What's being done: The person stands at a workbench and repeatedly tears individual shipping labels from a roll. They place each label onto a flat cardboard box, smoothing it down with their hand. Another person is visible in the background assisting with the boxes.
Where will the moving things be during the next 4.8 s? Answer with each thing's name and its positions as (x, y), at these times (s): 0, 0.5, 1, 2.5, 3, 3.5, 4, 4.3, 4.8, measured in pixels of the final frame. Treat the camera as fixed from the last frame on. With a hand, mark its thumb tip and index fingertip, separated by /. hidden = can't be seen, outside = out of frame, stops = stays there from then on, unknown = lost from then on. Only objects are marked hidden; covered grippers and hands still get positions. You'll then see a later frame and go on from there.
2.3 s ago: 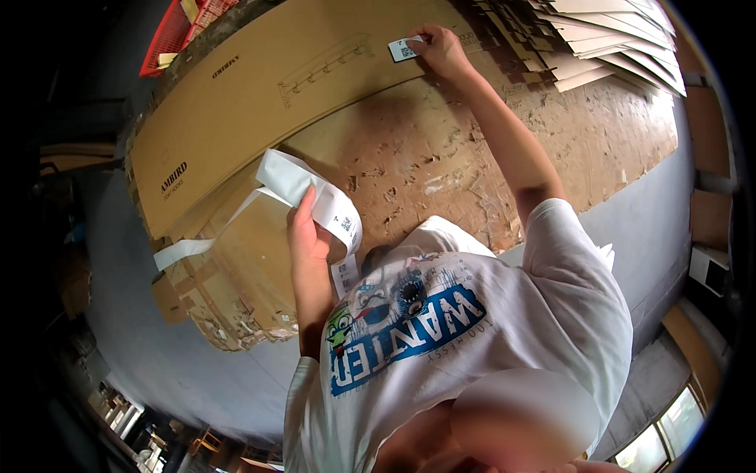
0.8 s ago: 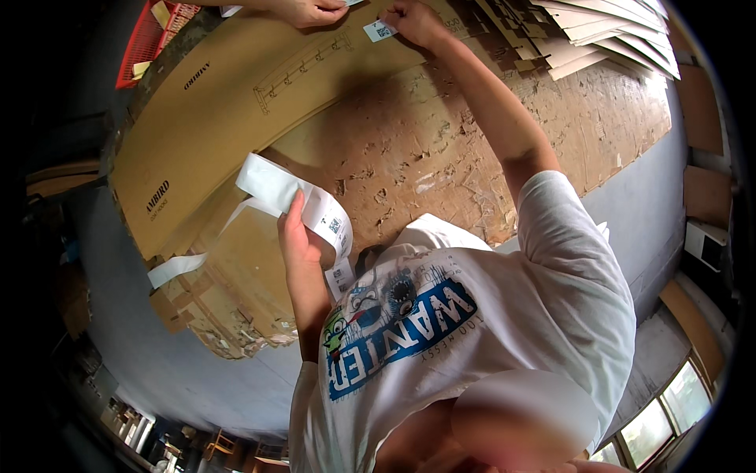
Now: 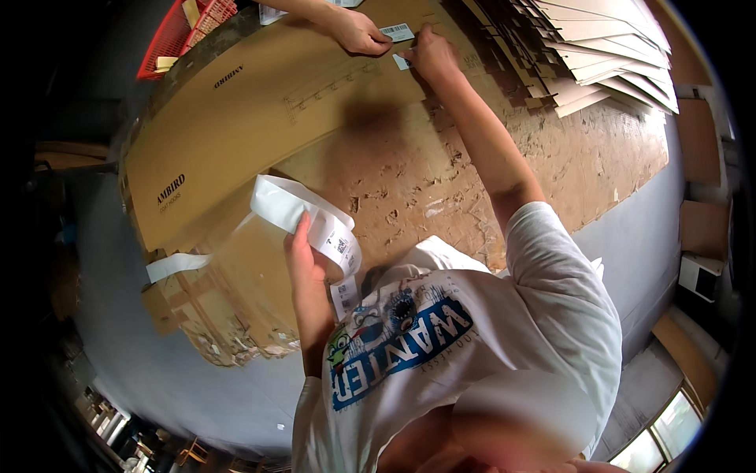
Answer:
long white strip of labels: (310, 220) (316, 232) (316, 238) (314, 217) (316, 213) stops
small white QR label: (403, 60) (409, 57) (409, 57) (406, 57) (408, 58) (414, 62) (436, 37) (417, 63) (416, 65)
left hand: (305, 214)/(309, 207) (308, 226)/(313, 215) (310, 232)/(312, 218) (311, 212)/(316, 205) (313, 211)/(318, 206) (315, 208)/(320, 205) (316, 216)/(322, 211) (311, 214)/(317, 210) (319, 207)/(323, 205)
right hand: (404, 52)/(428, 38) (436, 90)/(441, 87) (434, 125)/(434, 126) (418, 49)/(418, 41) (417, 46)/(420, 44) (430, 42)/(421, 45) (432, 29)/(431, 33) (424, 53)/(432, 51) (426, 57)/(429, 54)

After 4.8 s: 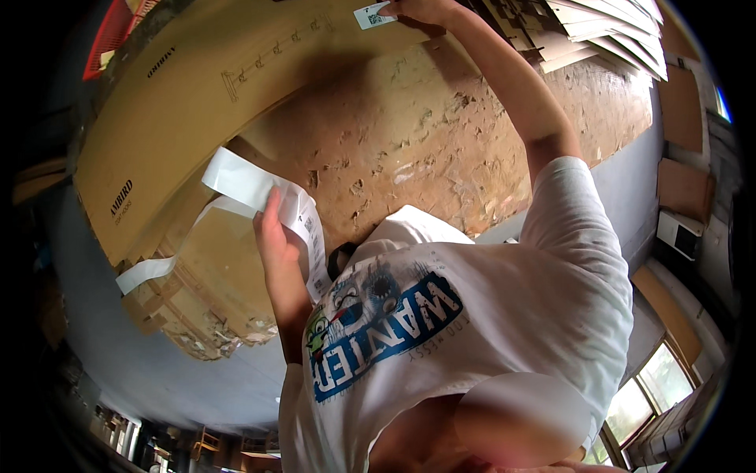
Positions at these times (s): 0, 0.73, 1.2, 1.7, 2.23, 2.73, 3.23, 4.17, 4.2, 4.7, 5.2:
long white strip of labels: (275, 195) (275, 198) (273, 212) (265, 264) (304, 280) (294, 252) (299, 252) (270, 225) (271, 220) (273, 206) (271, 213)
small white QR label: hidden hidden hidden (297, 293) (324, 310) (325, 286) (364, 333) (381, 35) (389, 30) (369, 16) (372, 19)
left hand: (274, 189)/(279, 184) (267, 193)/(275, 186) (269, 209)/(273, 196) (231, 246)/(238, 226) (283, 261)/(293, 240) (290, 245)/(295, 232) (281, 230)/(281, 212) (261, 226)/(266, 212) (264, 223)/(269, 210) (268, 206)/(273, 195) (262, 217)/(264, 201)
right hand: (387, 6)/(391, 3) (407, 1)/outside (351, 66)/(354, 33) (320, 283)/(291, 242) (336, 282)/(304, 260) (331, 266)/(316, 255) (359, 282)/(355, 284) (396, 30)/(404, 35) (398, 23)/(405, 27) (374, 10)/(380, 8) (384, 6)/outside

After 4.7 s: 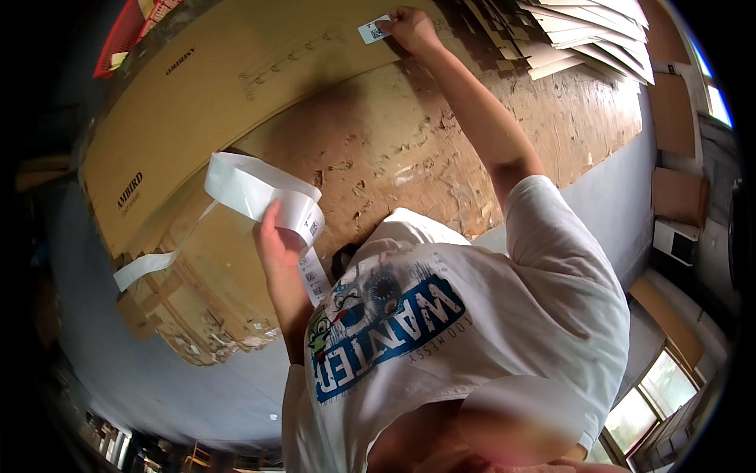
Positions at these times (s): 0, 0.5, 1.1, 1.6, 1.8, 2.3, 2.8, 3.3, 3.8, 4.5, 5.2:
long white strip of labels: (279, 203) (277, 209) (279, 303) (285, 319) (279, 300) (277, 275) (234, 403) (230, 339) (267, 273) (265, 244) (266, 235)
small white QR label: (374, 30) (377, 32) (377, 45) (377, 45) (377, 45) (377, 45) (377, 45) (377, 45) hidden hidden hidden
small white QR label: hidden hidden (307, 300) (310, 324) (306, 308) (310, 292) (346, 243) (385, 191) (391, 67) (366, 29) (367, 31)
left hand: (274, 202)/(279, 193) (269, 210)/(270, 198) (247, 298)/(246, 273) (284, 319)/(289, 296) (285, 299)/(294, 284) (288, 271)/(299, 257) (228, 424)/(217, 406) (212, 363)/(207, 337) (257, 279)/(251, 262) (254, 247)/(255, 235) (256, 236)/(256, 226)
right hand: (379, 24)/(384, 23) (388, 21)/(401, 14) (331, 313)/(288, 281) (324, 331)/(301, 323) (321, 319)/(307, 314) (321, 300)/(314, 303) (357, 241)/(353, 233) (397, 180)/(396, 179) (402, 62)/(407, 62) (370, 25)/(375, 18) (373, 28)/(391, 22)

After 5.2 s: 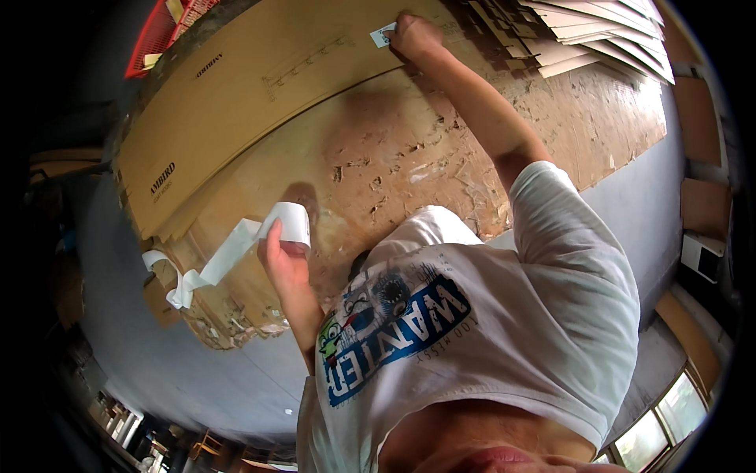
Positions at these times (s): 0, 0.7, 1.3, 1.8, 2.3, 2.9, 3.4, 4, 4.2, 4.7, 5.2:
long white strip of labels: (285, 221) (282, 256) (333, 283) (335, 258) (306, 244) (310, 218) (312, 225) (312, 227) (312, 222) (313, 221) (309, 233)
small white QR label: hidden (309, 259) (353, 276) (351, 257) (432, 33) (462, 15) (462, 61) (395, 34) stops
left hand: (275, 221)/(276, 213) (262, 259)/(264, 244) (328, 267)/(336, 255) (317, 247)/(321, 241) (289, 241)/(294, 232) (296, 212)/(300, 207) (298, 219)/(301, 212) (297, 222)/(302, 215) (299, 218)/(303, 211) (299, 217)/(303, 210) (292, 226)/(296, 219)
right hand: (389, 33)/(406, 26) (321, 243)/(296, 210) (372, 279)/(352, 270) (375, 262)/(370, 262) (429, 84)/(448, 45) (442, 49)/(462, 22) (468, 61)/(471, 58) (395, 31)/(400, 25) (392, 32)/(397, 23) (391, 30)/(400, 27) (423, 24)/(441, 19)

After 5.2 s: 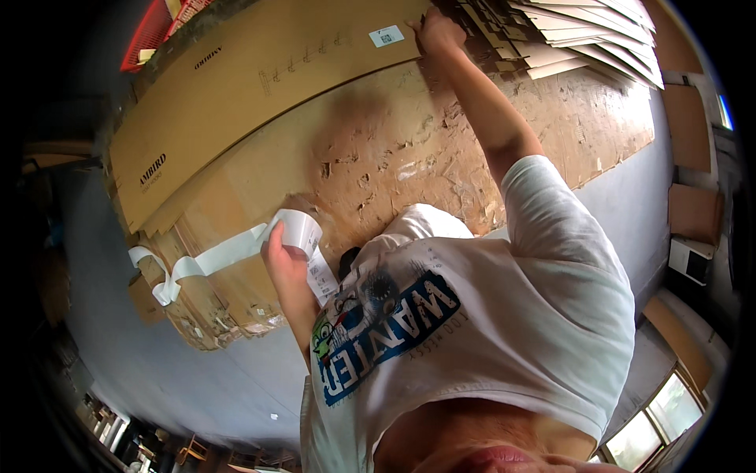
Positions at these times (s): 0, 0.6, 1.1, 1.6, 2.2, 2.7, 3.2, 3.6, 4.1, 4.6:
long white strip of labels: (295, 229) (302, 227) (304, 217) (302, 215) (295, 219) (306, 227) (278, 256) (263, 228) (299, 217) (286, 232)
small white QR label: (386, 37) (386, 37) (386, 37) (386, 37) (352, 54) hidden outside hidden hidden hidden
small white QR label: hidden hidden hidden hidden hidden hidden hidden (303, 257) (325, 222) (382, 37)
flat brown AMBIRD cardboard box: (266, 85) (266, 85) (266, 85) (246, 92) (200, 95) outside outside outside stops
left hand: (279, 222)/(283, 215) (288, 222)/(292, 213) (289, 212)/(293, 206) (287, 210)/(292, 204) (279, 216)/(282, 209) (293, 218)/(293, 215) (261, 249)/(258, 233) (230, 212)/(242, 192) (273, 203)/(273, 199) (263, 232)/(262, 225)
right hand: (415, 27)/(432, 22) (423, 39)/(439, 35) (435, 42)/(440, 40) (428, 42)/(439, 40) (377, 63)/(347, 68) unknown

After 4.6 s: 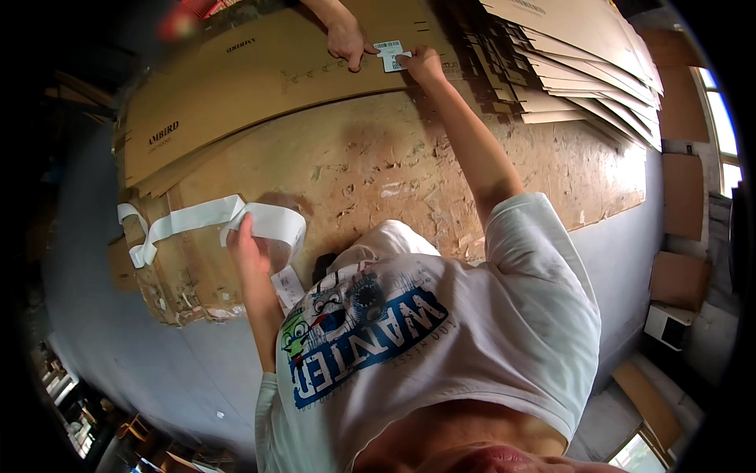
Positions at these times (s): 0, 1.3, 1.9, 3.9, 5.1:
long white strip of labels: (267, 221) (265, 216) (271, 237) (173, 209) (150, 236)
small white QR label: hidden hidden (290, 246) (418, 63) (399, 65)
left hand: (246, 215)/(247, 209) (253, 210)/(253, 203) (269, 227)/(273, 213) (144, 169)/(144, 172) (112, 176)/(113, 183)
right hand: (397, 59)/(404, 56) (316, 161)/(312, 132) (298, 251)/(276, 224) (411, 59)/(416, 57) (448, 61)/(453, 66)

